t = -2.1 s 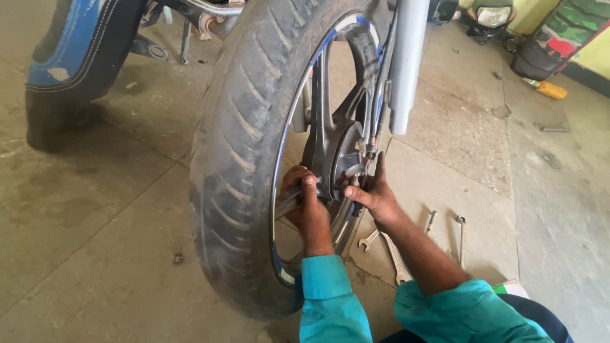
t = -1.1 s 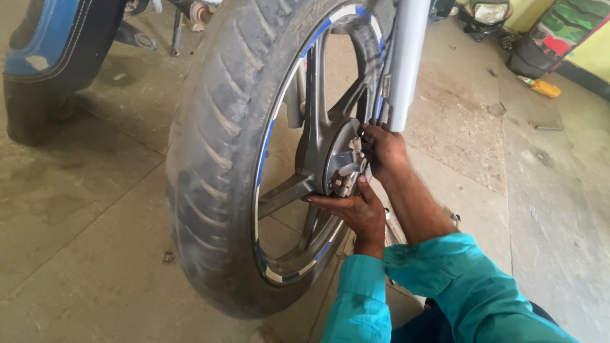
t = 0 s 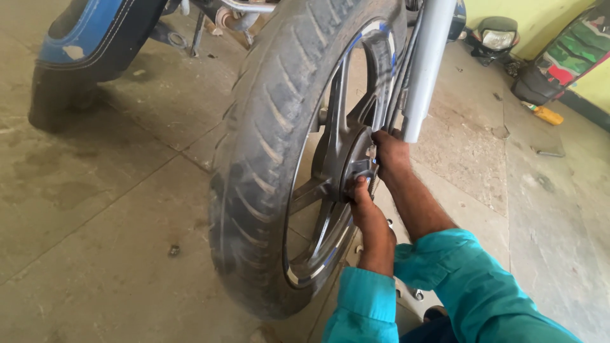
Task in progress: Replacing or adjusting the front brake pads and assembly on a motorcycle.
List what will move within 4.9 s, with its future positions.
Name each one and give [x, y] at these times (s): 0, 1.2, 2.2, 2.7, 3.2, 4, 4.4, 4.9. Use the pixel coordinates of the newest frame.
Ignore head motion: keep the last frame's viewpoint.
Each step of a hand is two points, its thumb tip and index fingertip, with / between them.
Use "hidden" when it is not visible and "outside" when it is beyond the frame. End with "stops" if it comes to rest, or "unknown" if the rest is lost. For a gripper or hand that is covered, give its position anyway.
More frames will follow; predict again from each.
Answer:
motorcycle front wheel with drum brake: [307, 162] [303, 152] [274, 151] [281, 141] [288, 144] [292, 145] [293, 143] [288, 145]
open-end steel wrench: hidden hidden [353, 241] [370, 240] [371, 215] [362, 211] [365, 208] [374, 219]
left hand: [361, 177]/[362, 173] [344, 201]/[355, 198] [331, 223]/[318, 213] [344, 223]/[328, 207] [354, 222]/[336, 204] [351, 215]/[331, 201] [351, 214]/[333, 199] [347, 212]/[327, 200]
right hand: [375, 134]/[376, 131] [387, 203]/[374, 201] [329, 249]/[336, 245] [359, 244]/[359, 252] [352, 220]/[346, 207] [337, 212]/[335, 201] [346, 212]/[342, 203] [370, 225]/[359, 231]

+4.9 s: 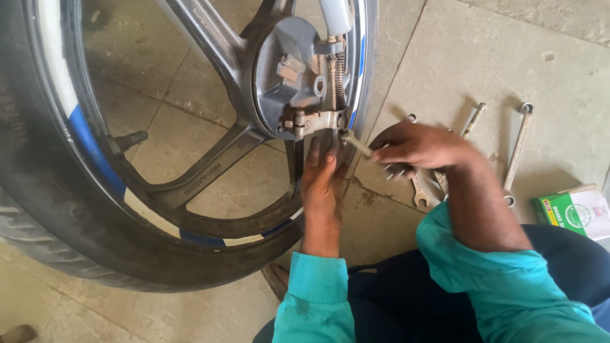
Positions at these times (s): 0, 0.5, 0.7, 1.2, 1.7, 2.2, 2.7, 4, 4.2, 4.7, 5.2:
open-end steel wrench: [372, 154] [333, 161] [333, 157] [364, 137] [374, 150] [331, 163] [346, 174] [357, 152] [359, 152] [366, 148] [366, 149]
left hand: [330, 159]/[319, 137] [326, 161]/[312, 144] [330, 163]/[315, 145] [332, 164]/[317, 145] [329, 162]/[315, 144] [318, 162]/[309, 145] [341, 164]/[332, 148] [337, 163]/[335, 149] [333, 154]/[326, 144] [326, 147]/[341, 151] [324, 145]/[341, 153]
right hand: [376, 157]/[373, 160] [325, 178]/[325, 182] [328, 174]/[330, 169] [354, 144]/[356, 133] [379, 158]/[378, 153] [322, 186]/[322, 187] [351, 199]/[354, 195] [350, 150]/[349, 142] [351, 153]/[353, 147] [359, 150]/[366, 149] [359, 152]/[366, 149]

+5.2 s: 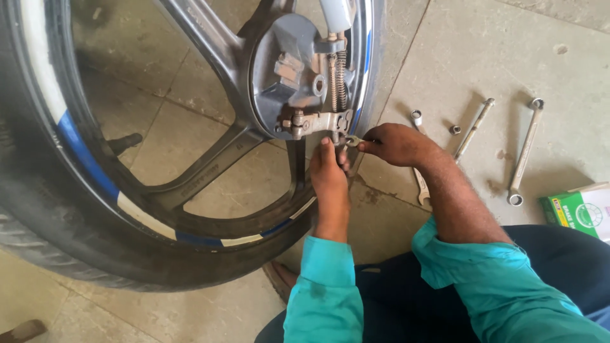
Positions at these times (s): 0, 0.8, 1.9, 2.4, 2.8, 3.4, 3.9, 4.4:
open-end steel wrench: [368, 144] [361, 146] [362, 157] [368, 160] [364, 166] [314, 170] [312, 168] [327, 171]
left hand: [324, 141]/[341, 149] [333, 149]/[330, 146] [331, 149]/[328, 147] [331, 148]/[330, 145] [320, 151]/[319, 145] [253, 162]/[252, 150] [242, 166]/[241, 157] [265, 154]/[260, 144]
right hand: [360, 148]/[368, 145] [348, 146]/[343, 141] [349, 154]/[346, 152] [348, 155]/[347, 155] [353, 160]/[358, 168] [316, 168]/[302, 171] [303, 195]/[292, 179] [324, 196]/[316, 179]

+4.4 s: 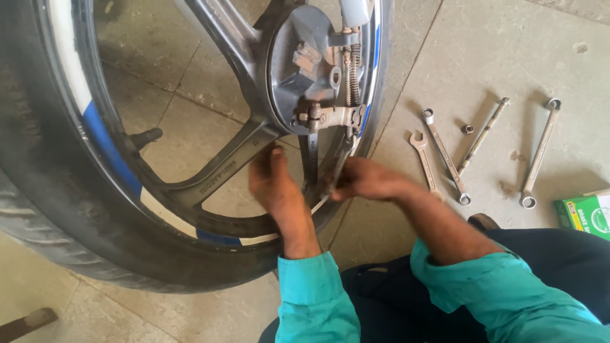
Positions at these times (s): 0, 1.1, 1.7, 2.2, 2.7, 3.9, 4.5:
open-end steel wrench: [336, 170] [352, 173] [353, 175] [355, 173] [350, 166] [352, 176] [344, 158]
left hand: [276, 152]/[270, 142] [344, 156]/[337, 142] [344, 155]/[339, 142] [342, 151]/[340, 136] [336, 145]/[336, 134] [337, 140]/[338, 132] [346, 151]/[333, 141]
right hand: [333, 195]/[325, 177] [348, 189]/[355, 191] [352, 191]/[365, 197] [355, 184]/[361, 187] [352, 178]/[360, 176] [365, 206]/[350, 202] [335, 188]/[340, 182]

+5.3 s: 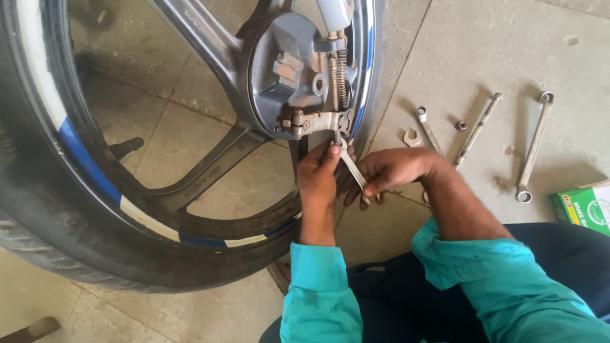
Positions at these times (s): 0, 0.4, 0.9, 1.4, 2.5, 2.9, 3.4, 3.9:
open-end steel wrench: [355, 171] [348, 179] [344, 176] [342, 155] [341, 178] [341, 156] [344, 173] [341, 180]
left hand: [337, 147]/[342, 143] [334, 147]/[342, 142] [348, 152]/[333, 147] [353, 150]/[334, 143] [331, 151]/[333, 144] [352, 158]/[331, 146] [343, 151]/[337, 152] [330, 151]/[341, 154]
right hand: [364, 198]/[358, 198] [368, 207]/[344, 206] [347, 215]/[345, 202] [345, 178]/[349, 171] [351, 209]/[338, 203] [335, 206]/[332, 192] [347, 192]/[355, 182] [353, 213]/[338, 205]

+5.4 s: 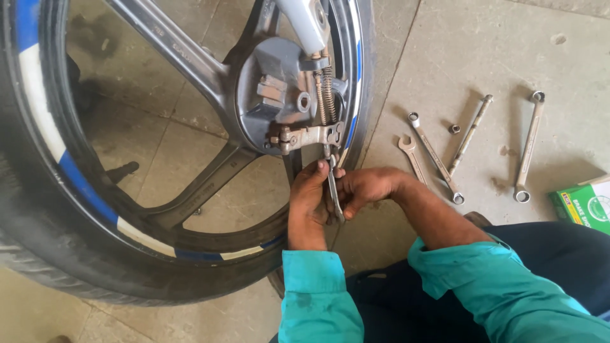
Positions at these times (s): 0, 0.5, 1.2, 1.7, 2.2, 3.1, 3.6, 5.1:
open-end steel wrench: [334, 189] [331, 166] [337, 192] [330, 182] [335, 202] [348, 170] stops
left hand: [323, 159]/[333, 159] [346, 161]/[324, 156] [327, 163]/[338, 163] [325, 161]/[325, 155] [342, 178]/[327, 164] [339, 161]/[336, 146] [338, 159]/[335, 145] [342, 156]/[337, 144]
right hand: [346, 220]/[333, 214] [323, 204]/[320, 188] [348, 220]/[336, 219] [327, 213]/[327, 210] [337, 219]/[334, 217] [347, 185]/[350, 184] [349, 185]/[352, 187] [348, 180]/[349, 179]

